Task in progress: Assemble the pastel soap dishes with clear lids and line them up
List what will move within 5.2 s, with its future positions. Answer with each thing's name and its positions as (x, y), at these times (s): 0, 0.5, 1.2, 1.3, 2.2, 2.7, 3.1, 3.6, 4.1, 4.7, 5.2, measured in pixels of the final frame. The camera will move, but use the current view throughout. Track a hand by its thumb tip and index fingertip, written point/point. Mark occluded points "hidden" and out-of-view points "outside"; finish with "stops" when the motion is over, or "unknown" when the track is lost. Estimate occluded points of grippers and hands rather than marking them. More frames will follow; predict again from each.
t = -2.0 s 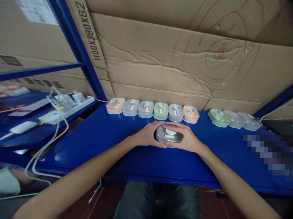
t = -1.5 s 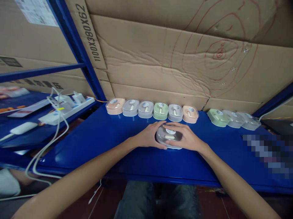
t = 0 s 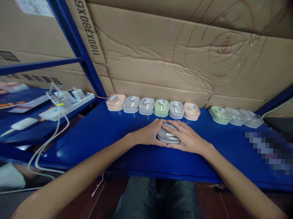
gray soap dish with clear lid: (168, 134) (170, 134) (171, 132) (170, 132) (169, 131) (170, 132) (169, 132) (169, 131) (178, 134) (208, 118) (205, 113)
left hand: (168, 148)/(173, 124) (169, 146)/(173, 126) (167, 146)/(168, 121) (167, 146)/(169, 121) (165, 145)/(167, 119) (166, 145)/(168, 121) (165, 145)/(167, 122) (166, 145)/(168, 123) (166, 144)/(169, 116) (167, 141)/(169, 120) (167, 140)/(169, 121)
right hand: (167, 146)/(161, 125) (167, 147)/(162, 124) (172, 142)/(167, 122) (172, 142)/(167, 122) (172, 142)/(169, 121) (171, 142)/(167, 121) (171, 143)/(168, 121) (171, 145)/(167, 122) (176, 146)/(179, 124) (203, 122)/(211, 115) (200, 117)/(208, 107)

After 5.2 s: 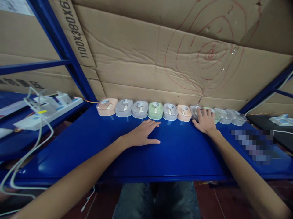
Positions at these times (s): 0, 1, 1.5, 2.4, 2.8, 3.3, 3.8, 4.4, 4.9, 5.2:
peach soap dish tray: (184, 113) (170, 140) (162, 133) (158, 133) (161, 134) (161, 134) (160, 133) (165, 123) (172, 118) (177, 117)
clear lid of peach dish: (185, 110) (170, 138) (162, 130) (183, 128) (186, 127) stops
left hand: (162, 143)/(164, 123) (164, 153)/(166, 123) (160, 147)/(165, 124) (154, 146)/(159, 128) (158, 146)/(166, 126) (158, 147)/(162, 121) (158, 146)/(160, 118) (157, 144)/(162, 121) (156, 145)/(160, 125) (156, 144)/(160, 123)
right hand: (193, 118)/(199, 108) (175, 150)/(171, 131) (161, 145)/(158, 123) (183, 136)/(179, 121) (158, 148)/(154, 128) (158, 146)/(155, 133) (159, 142)/(156, 131) (165, 131)/(162, 121) (177, 122)/(170, 117) (185, 117)/(174, 115)

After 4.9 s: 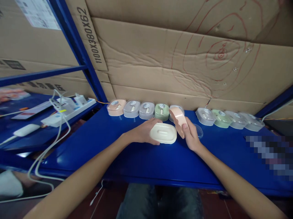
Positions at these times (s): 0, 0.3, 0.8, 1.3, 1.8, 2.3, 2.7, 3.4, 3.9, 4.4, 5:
peach soap dish tray: (178, 120) (183, 119) (168, 127) (165, 134) (163, 135) (165, 137) stops
clear lid of peach dish: (197, 131) (197, 131) (197, 131) (197, 131) (197, 131) (187, 129) (186, 130) (169, 133) stops
left hand: (161, 147)/(165, 127) (161, 146)/(166, 125) (161, 149)/(165, 127) (161, 149)/(164, 117) (162, 149)/(168, 127) (162, 150)/(165, 130) (163, 150)/(165, 130) (164, 148)/(167, 126) (165, 149)/(166, 127) (165, 149)/(166, 127) (165, 148)/(168, 125)
right hand: (183, 124)/(176, 119) (191, 120)/(180, 117) (168, 136)/(167, 124) (165, 143)/(162, 131) (163, 146)/(159, 135) (179, 129)/(178, 124) (184, 139)/(180, 124) (167, 141)/(165, 123) (165, 145)/(163, 126) stops

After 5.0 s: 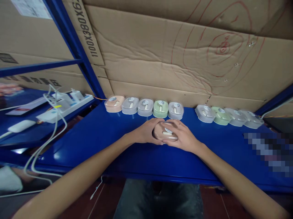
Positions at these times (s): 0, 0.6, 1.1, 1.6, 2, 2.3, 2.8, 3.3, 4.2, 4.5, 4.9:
peach soap dish tray: (166, 133) (166, 131) (194, 131) (190, 112) (189, 112) (189, 111) stops
clear lid of peach dish: (166, 131) (167, 128) (195, 129) (190, 110) stops
gray soap dish tray: (176, 111) (176, 111) (176, 111) (176, 111) (176, 111) (176, 111) (174, 110) (180, 130) (167, 134) (165, 135) (163, 135)
clear lid of gray dish: (176, 108) (176, 108) (176, 108) (176, 108) (176, 108) (176, 108) (175, 107) (180, 128) (168, 130) (184, 119) (186, 128)
left hand: (164, 145)/(167, 122) (163, 144)/(166, 117) (166, 136)/(166, 118) (166, 134)/(167, 120) (166, 134)/(167, 120) (166, 134)/(166, 120) (165, 133)/(165, 120) (167, 141)/(169, 117) (162, 149)/(167, 118) (159, 150)/(166, 123) (158, 150)/(164, 128)
right hand: (163, 141)/(161, 124) (167, 140)/(165, 127) (193, 140)/(197, 125) (181, 118)/(191, 110) (179, 119)/(191, 109) (179, 120)/(192, 106) (170, 126)/(173, 109) (177, 136)/(180, 124) (166, 142)/(162, 124) (182, 128)/(180, 114) (188, 138)/(182, 121)

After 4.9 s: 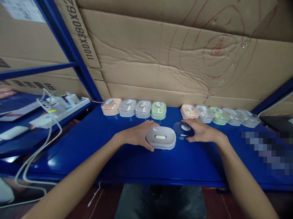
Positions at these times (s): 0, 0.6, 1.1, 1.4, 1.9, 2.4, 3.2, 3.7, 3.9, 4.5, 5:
gray soap dish tray: (161, 137) (160, 138) (162, 135) (165, 129) (172, 119) (163, 131) (160, 139) (159, 133) (159, 132) (165, 134) (166, 135)
clear lid of gray dish: (184, 130) (188, 129) (188, 129) (188, 129) (188, 129) (188, 129) (188, 129) (182, 128) (180, 129) (166, 131) (166, 132)
cream base of gray dish: hidden hidden (162, 146) (162, 140) (161, 138) (160, 142) hidden hidden hidden hidden hidden
left hand: (156, 153)/(162, 130) (157, 151)/(164, 132) (158, 151)/(163, 120) (158, 151)/(162, 117) (155, 153)/(162, 118) (152, 151)/(163, 123) (158, 154)/(163, 133) (156, 146)/(159, 124) (155, 145)/(159, 122) (164, 147)/(163, 117) (164, 147)/(164, 119)
right hand: (187, 139)/(180, 122) (159, 151)/(155, 137) (160, 144)/(157, 135) (165, 135)/(162, 128) (173, 122)/(169, 121) (163, 138)/(161, 128) (158, 151)/(156, 136) (177, 135)/(177, 126) (178, 136)/(173, 123) (166, 139)/(164, 122) (164, 142)/(160, 125)

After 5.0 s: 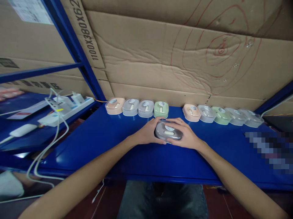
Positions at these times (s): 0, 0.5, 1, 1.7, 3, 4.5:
gray soap dish tray: (168, 133) (166, 132) (167, 131) (178, 123) (177, 111) (177, 111)
clear lid of gray dish: (169, 131) (167, 130) (167, 129) (178, 121) (177, 109) (177, 109)
green soap dish with clear lid: (161, 109) (161, 109) (161, 109) (161, 109) (162, 117) (166, 134)
left hand: (167, 146)/(166, 118) (166, 143)/(166, 120) (164, 141)/(165, 120) (165, 136)/(165, 115) (152, 113)/(151, 114) (165, 147)/(169, 124)
right hand: (167, 140)/(163, 124) (166, 140)/(162, 124) (168, 141)/(166, 126) (178, 134)/(181, 123) (161, 132)/(161, 116) (162, 142)/(162, 125)

